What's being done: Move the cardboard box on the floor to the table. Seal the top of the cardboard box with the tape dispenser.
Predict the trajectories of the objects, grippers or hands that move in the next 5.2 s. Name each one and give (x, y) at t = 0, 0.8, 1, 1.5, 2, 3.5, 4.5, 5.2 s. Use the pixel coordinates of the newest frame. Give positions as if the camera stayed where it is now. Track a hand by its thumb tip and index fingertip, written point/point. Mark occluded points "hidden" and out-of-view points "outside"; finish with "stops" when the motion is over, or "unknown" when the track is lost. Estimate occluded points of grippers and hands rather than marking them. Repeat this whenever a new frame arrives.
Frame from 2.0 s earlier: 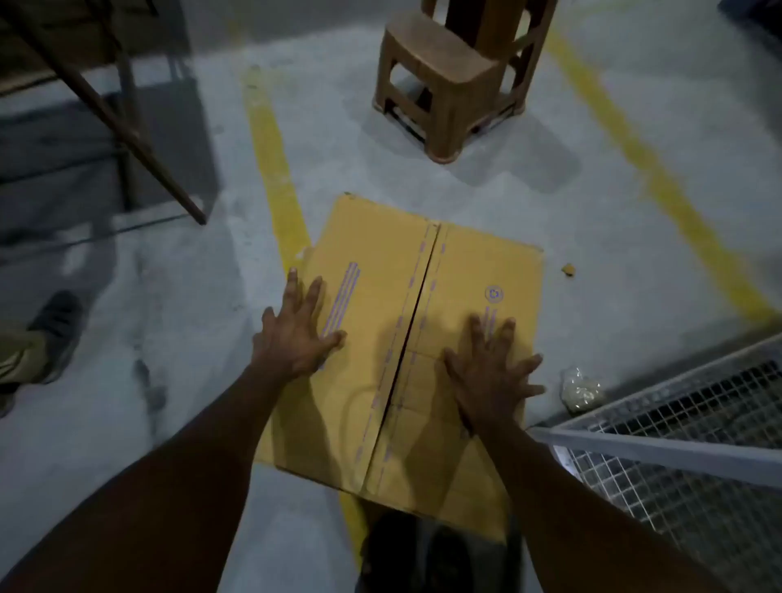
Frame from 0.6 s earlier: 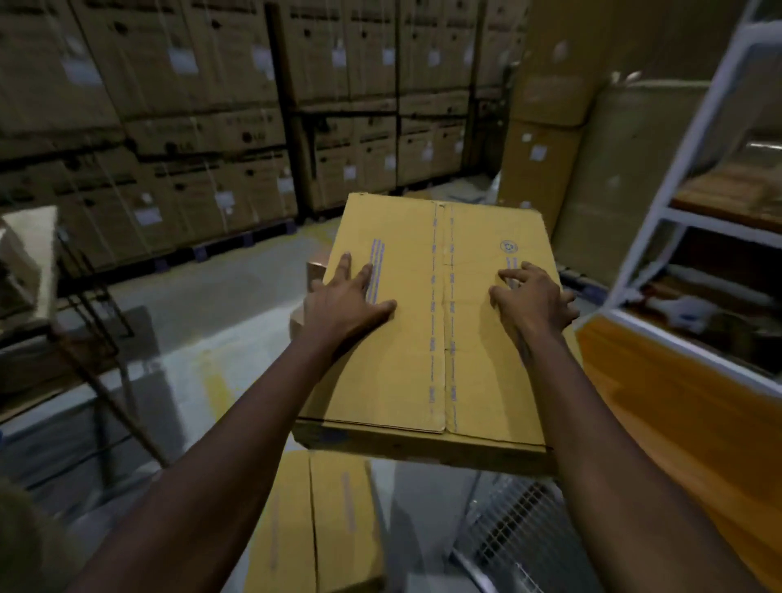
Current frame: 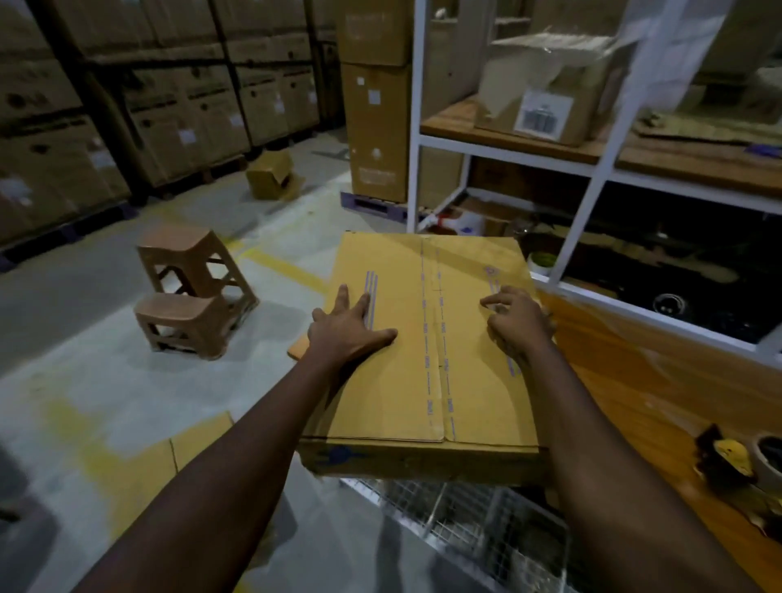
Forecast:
yellow-brown cardboard box: (430, 348) (451, 364) (451, 366) (446, 346) (491, 354) (531, 386) (568, 397) (568, 397)
yellow and black tape dispenser: (751, 471) (751, 471) (751, 471) (779, 491) (773, 488) (538, 252) (505, 221) (510, 215)
left hand: (396, 333)/(366, 291) (494, 463)/(502, 391) (525, 462)/(520, 391) (638, 417)/(600, 365) (704, 402)/(653, 357) (437, 305)/(447, 283) (435, 276)/(441, 248) (452, 259)/(454, 268)
right hand: (496, 324)/(476, 306) (570, 389)/(584, 364) (621, 417)/(643, 389) (780, 539)/outside outside (565, 293)/(584, 284) (524, 264)/(542, 252) (532, 256)/(550, 244)

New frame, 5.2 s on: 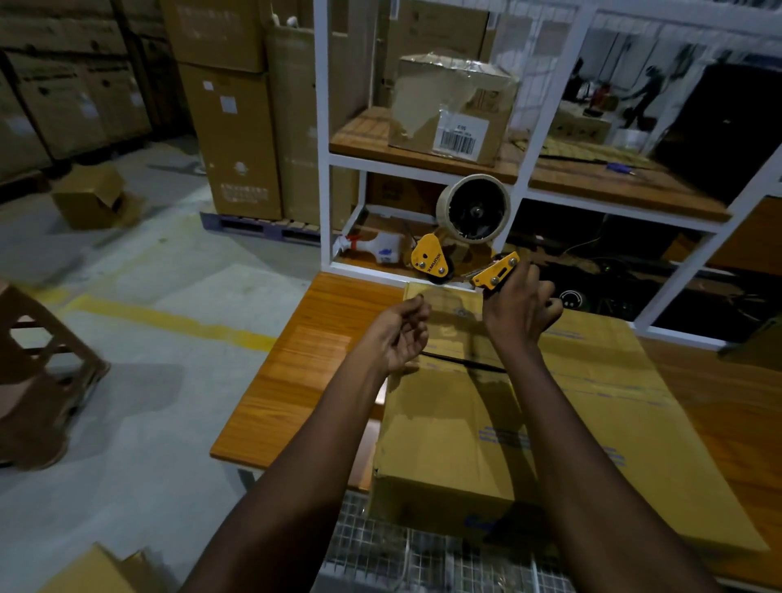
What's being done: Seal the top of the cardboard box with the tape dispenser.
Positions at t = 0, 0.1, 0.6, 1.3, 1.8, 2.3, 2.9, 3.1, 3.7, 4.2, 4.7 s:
yellow-brown cardboard box: (544, 413) (544, 413) (544, 413) (544, 413) (544, 413) (540, 410) (540, 412) (535, 412) (525, 409) (508, 407) (512, 408)
yellow and black tape dispenser: (468, 242) (467, 245) (466, 284) (468, 326) (466, 330) (466, 331) (465, 333) (462, 330) (529, 345) (572, 351) (603, 361)
left hand: (424, 300)/(431, 311) (417, 298)/(423, 309) (377, 325)/(374, 336) (385, 347)/(379, 365) (392, 354)/(370, 377) (411, 372)/(394, 365) (415, 373)/(402, 325) (408, 369)/(399, 330) (397, 367)/(402, 333) (393, 363)/(402, 331) (397, 358)/(412, 346)
right hand: (502, 285)/(517, 270) (502, 290)/(516, 274) (503, 320)/(517, 304) (501, 355)/(511, 329) (497, 357)/(506, 330) (497, 360)/(506, 332) (495, 357)/(506, 330) (496, 355)/(504, 328) (575, 371)/(580, 345) (622, 378)/(627, 351) (648, 387)/(653, 364)

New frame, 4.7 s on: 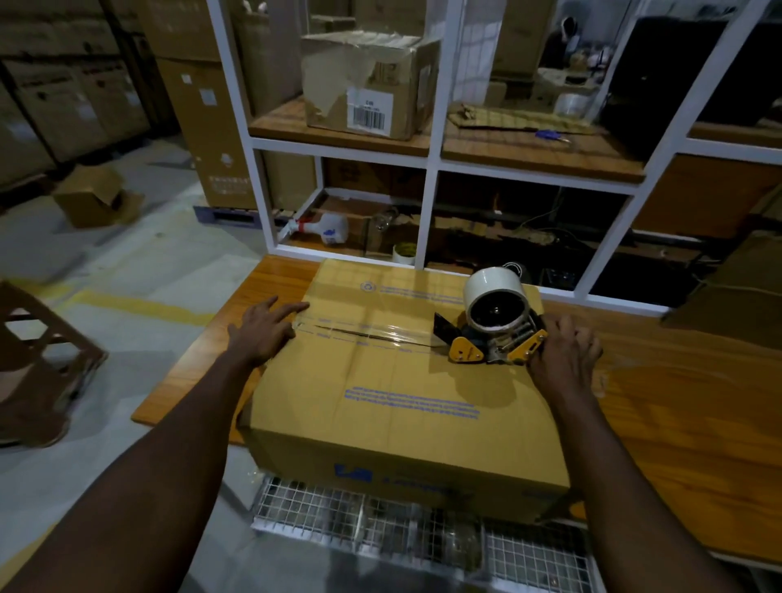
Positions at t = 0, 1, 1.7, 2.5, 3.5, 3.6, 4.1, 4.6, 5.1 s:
yellow-brown cardboard box: (409, 373) (327, 362) (341, 363) (352, 366) (368, 373) (369, 374) (374, 376) (366, 374) (360, 376)
yellow and black tape dispenser: (496, 325) (404, 319) (514, 349) (514, 345) (537, 355) (544, 360) (523, 378) (509, 372) (503, 374)
left hand: (294, 327)/(312, 316) (287, 322)/(265, 295) (298, 320)/(266, 296) (477, 397)/(433, 341) (466, 389)/(442, 344) (465, 390)/(442, 345) (468, 391)/(456, 344) stops
right hand: (535, 349)/(541, 327) (450, 350)/(457, 325) (549, 397)/(565, 365) (553, 395)/(562, 363) (572, 402)/(579, 375) (580, 408)/(588, 382) (568, 424)/(576, 394) (550, 412)/(558, 386) (510, 424)/(520, 410)

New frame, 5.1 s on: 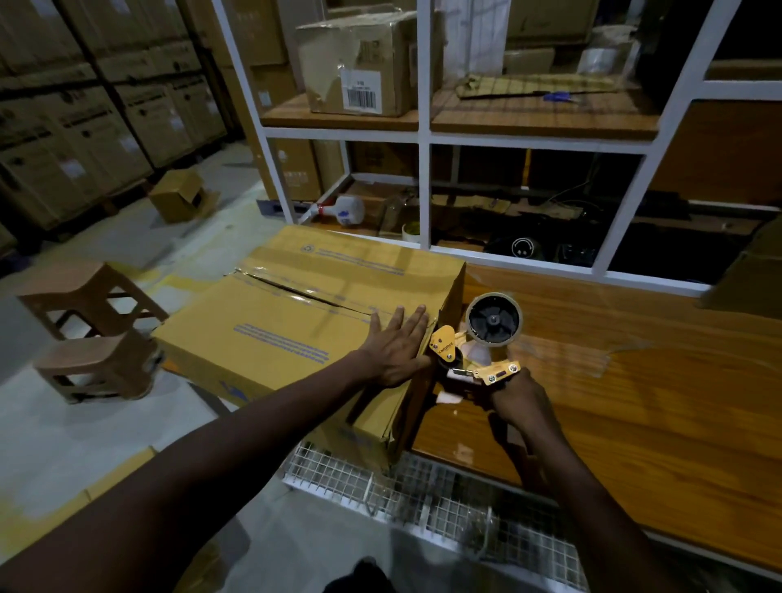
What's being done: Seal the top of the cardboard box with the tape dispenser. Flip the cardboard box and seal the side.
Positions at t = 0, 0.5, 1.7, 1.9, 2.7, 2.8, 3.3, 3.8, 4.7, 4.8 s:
yellow-brown cardboard box: (315, 333) (317, 331) (328, 335) (337, 334) (378, 334) (392, 335) (416, 350) (418, 365) (394, 330) (395, 331)
yellow and black tape dispenser: (485, 347) (475, 391) (415, 259) (379, 247) (357, 230) (366, 230) (407, 241) (417, 258) (333, 258) (339, 259)
left hand: (430, 357)/(425, 313) (424, 352)/(421, 309) (336, 317)/(336, 289) (302, 307)/(307, 281) (254, 302)/(255, 309) (260, 298)/(270, 296) (324, 354)/(297, 338) (281, 363)/(306, 326) (276, 391)/(273, 356) (279, 389)/(276, 356)
right hand: (485, 396)/(502, 384) (505, 432)/(515, 411) (440, 296)/(452, 281) (403, 285)/(413, 275) (371, 268)/(388, 260) (380, 272)/(398, 261) (438, 287)/(452, 276) (456, 303)/(471, 292) (368, 307)/(379, 291) (372, 307)/(383, 290)

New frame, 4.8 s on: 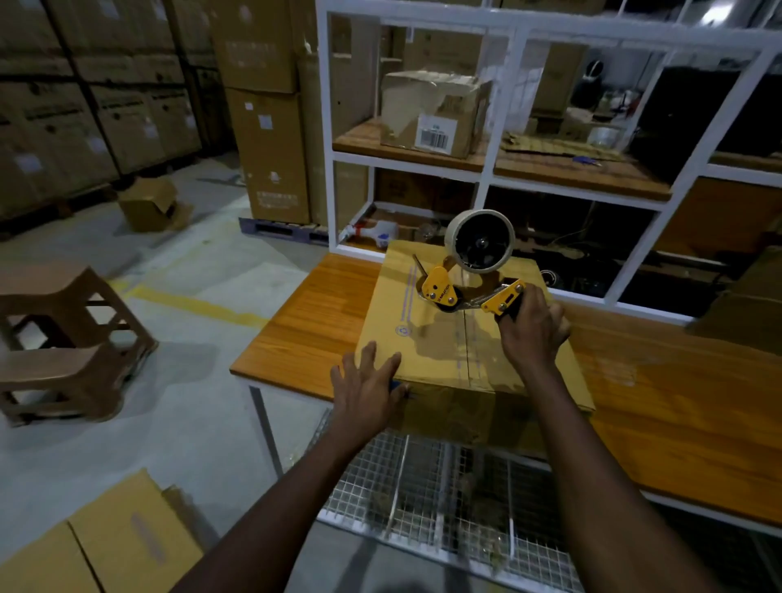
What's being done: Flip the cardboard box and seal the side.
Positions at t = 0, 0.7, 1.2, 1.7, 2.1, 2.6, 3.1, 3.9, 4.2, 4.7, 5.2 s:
yellow and black tape dispenser: (474, 268) (462, 267) (451, 272) (472, 259) (470, 261) (461, 266) (456, 297) (460, 338) (458, 349) stops
left hand: (405, 382)/(394, 353) (380, 332)/(379, 312) (389, 319)/(382, 290) (384, 275)/(386, 285) (401, 288)/(417, 310) (399, 313)/(407, 312) (324, 348)/(325, 360) (345, 369)/(348, 389) (350, 366)/(351, 394) (349, 389)/(346, 358) (359, 408)/(346, 372)
right hand: (506, 309)/(515, 296) (491, 312)/(504, 299) (484, 316)/(499, 300) (495, 304)/(510, 293) (493, 309)/(507, 298) (486, 310)/(499, 300) (483, 336)/(496, 323) (496, 375)/(499, 347) (494, 384)/(496, 351) stops

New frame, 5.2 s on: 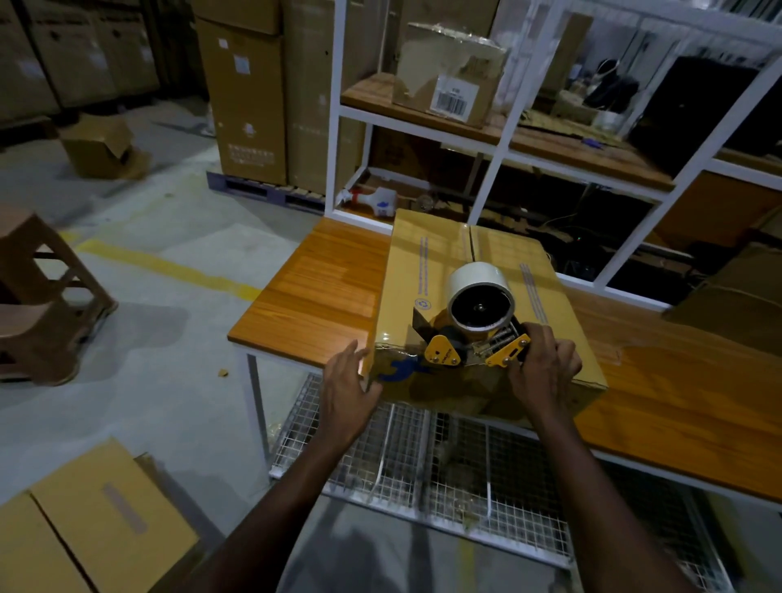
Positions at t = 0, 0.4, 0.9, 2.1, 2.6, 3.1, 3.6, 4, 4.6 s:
yellow-brown cardboard box: (479, 313) (476, 312) (470, 308) (477, 315) (479, 317) (475, 317) (478, 317) (475, 316) (463, 314)
yellow and black tape dispenser: (478, 324) (472, 322) (562, 340) (617, 362) (635, 370) (639, 372) (643, 400) (626, 396) (633, 412)
left hand: (379, 381)/(365, 343) (396, 366)/(390, 340) (394, 361)/(391, 337) (567, 400)/(536, 347) (569, 410)/(543, 353) (602, 413)/(574, 356) (604, 413)/(575, 357) (609, 426)/(577, 360) (589, 422)/(574, 360)
right hand: (514, 363)/(522, 331) (512, 360)/(522, 333) (604, 386)/(614, 353) (659, 410)/(667, 379) (658, 415)/(679, 389) (668, 420)/(682, 394) (680, 457)/(687, 427) (657, 446)/(666, 424) (644, 468)/(660, 447)

